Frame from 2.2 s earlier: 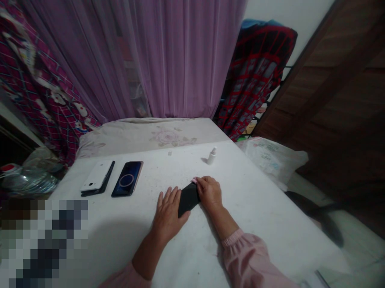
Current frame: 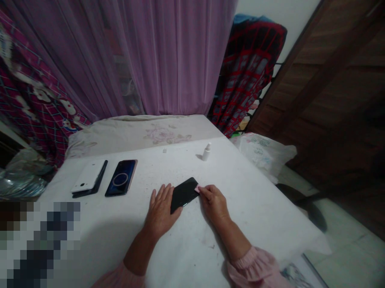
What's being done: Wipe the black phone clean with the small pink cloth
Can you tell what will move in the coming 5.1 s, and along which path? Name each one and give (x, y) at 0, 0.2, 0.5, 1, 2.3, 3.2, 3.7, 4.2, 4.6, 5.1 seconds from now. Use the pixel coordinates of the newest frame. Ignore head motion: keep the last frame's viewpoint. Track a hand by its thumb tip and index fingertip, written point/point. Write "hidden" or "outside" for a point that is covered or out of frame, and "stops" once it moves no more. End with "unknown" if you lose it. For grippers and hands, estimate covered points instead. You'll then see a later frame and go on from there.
black phone: (183, 194) (184, 195) (184, 195) (186, 194) (187, 201) (174, 210) (176, 206) stops
small pink cloth: (197, 189) (199, 191) (191, 176) (203, 189) (180, 183) (184, 193) (185, 188) (183, 188) (183, 186) (178, 184)
left hand: (177, 206)/(174, 188) (178, 206)/(174, 188) (179, 205)/(175, 188) (180, 205)/(175, 187) (175, 202)/(175, 190) (183, 207)/(170, 188) (178, 219)/(172, 194) (178, 212)/(172, 192) stops
right hand: (201, 190)/(195, 188) (202, 191)/(198, 188) (191, 176)/(190, 176) (204, 189)/(201, 187) (180, 183)/(177, 183) (186, 194)/(183, 193) (187, 189)/(183, 187) (183, 187)/(181, 186) (182, 186)/(179, 186) (177, 184)/(176, 184)

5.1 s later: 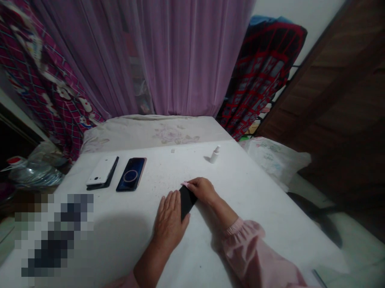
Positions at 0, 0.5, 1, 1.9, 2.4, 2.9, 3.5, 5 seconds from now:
small pink cloth: (186, 184) (207, 189) (196, 190) (214, 190) (210, 190) (206, 200) (205, 198) (216, 194)
left hand: (185, 212)/(180, 192) (191, 215)/(196, 201) (174, 211)/(183, 205) (183, 210)/(185, 201) (187, 210)/(190, 189) (188, 207)/(188, 189) (188, 206)/(188, 189) (195, 215)/(182, 189)
right hand: (185, 184)/(184, 184) (205, 187)/(203, 188) (195, 191)/(192, 191) (216, 191)/(211, 190) (212, 191)/(207, 188) (206, 200)/(202, 200) (204, 197)/(201, 198) (217, 191)/(210, 192)

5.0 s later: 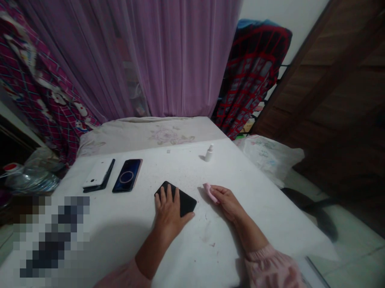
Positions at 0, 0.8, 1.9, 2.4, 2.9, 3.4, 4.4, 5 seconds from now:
small pink cloth: (209, 191) (201, 194) (175, 181) (178, 186) (193, 188) (167, 189) (193, 185) (191, 188)
left hand: (191, 213)/(177, 189) (179, 208)/(176, 190) (178, 216)/(186, 200) (179, 217)/(188, 201) (174, 213)/(184, 203) (171, 212)/(182, 206) (177, 219)/(171, 196) (178, 220)/(176, 199)
right hand: (209, 188)/(204, 189) (200, 191)/(197, 191) (174, 183)/(175, 185) (177, 186)/(177, 187) (193, 187)/(191, 190) (167, 189)/(164, 190) (195, 187)/(191, 183) (195, 188)/(191, 184)

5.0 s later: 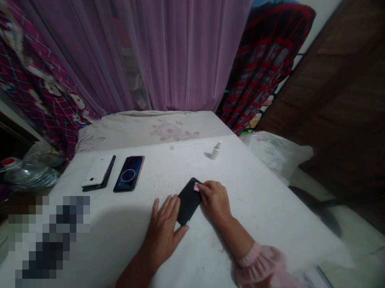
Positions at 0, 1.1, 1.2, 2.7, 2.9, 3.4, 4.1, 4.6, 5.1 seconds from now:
black phone: (188, 202) (188, 200) (188, 200) (191, 200) (191, 199) (195, 196) (193, 199) stops
small pink cloth: (197, 187) (192, 176) (189, 178) (189, 201) (189, 213) (200, 193) (195, 181) (198, 216) (197, 175)
left hand: (183, 222)/(182, 199) (183, 220)/(182, 199) (183, 220)/(182, 199) (180, 217)/(180, 202) (179, 216)/(180, 203) (182, 216)/(185, 204) (187, 218)/(189, 205) stops
right hand: (201, 188)/(196, 184) (193, 177)/(192, 178) (190, 179)/(189, 180) (193, 202)/(189, 201) (194, 213)/(188, 211) (203, 195)/(195, 191) (198, 181)/(193, 180) (203, 218)/(194, 213) (201, 177)/(195, 173)

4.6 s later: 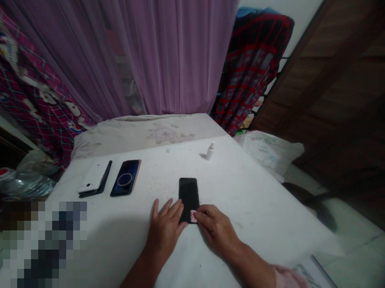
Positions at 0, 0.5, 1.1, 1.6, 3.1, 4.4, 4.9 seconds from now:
small pink cloth: (194, 216) (192, 176) (207, 179) (218, 184) (201, 182) (211, 186) (202, 185)
left hand: (184, 219)/(186, 205) (184, 217)/(185, 204) (188, 208)/(190, 206) (179, 199)/(186, 188) (182, 206)/(176, 188) (185, 207)/(179, 186) (185, 209)/(180, 189)
right hand: (199, 218)/(190, 213) (196, 178)/(191, 174) (207, 179)/(205, 176) (221, 183)/(217, 180) (202, 184)/(199, 180) (211, 182)/(209, 180) (203, 187)/(201, 184)

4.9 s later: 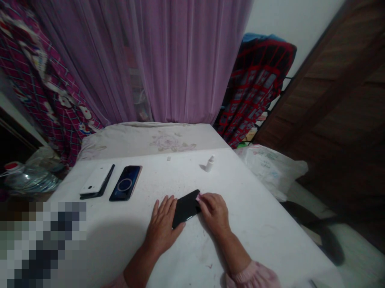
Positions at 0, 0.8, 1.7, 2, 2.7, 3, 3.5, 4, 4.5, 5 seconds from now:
small pink cloth: (199, 198) (186, 198) (191, 196) (196, 193) (188, 206) (199, 198) (201, 202) (204, 206) (201, 207) (186, 211)
right hand: (200, 200)/(199, 196) (190, 199)/(184, 196) (192, 198)/(187, 196) (199, 194)/(194, 192) (190, 205)/(185, 202) (200, 200)/(195, 197) (205, 207)/(197, 202) (209, 210)/(201, 206) (207, 211)/(199, 207) (192, 217)/(183, 215)

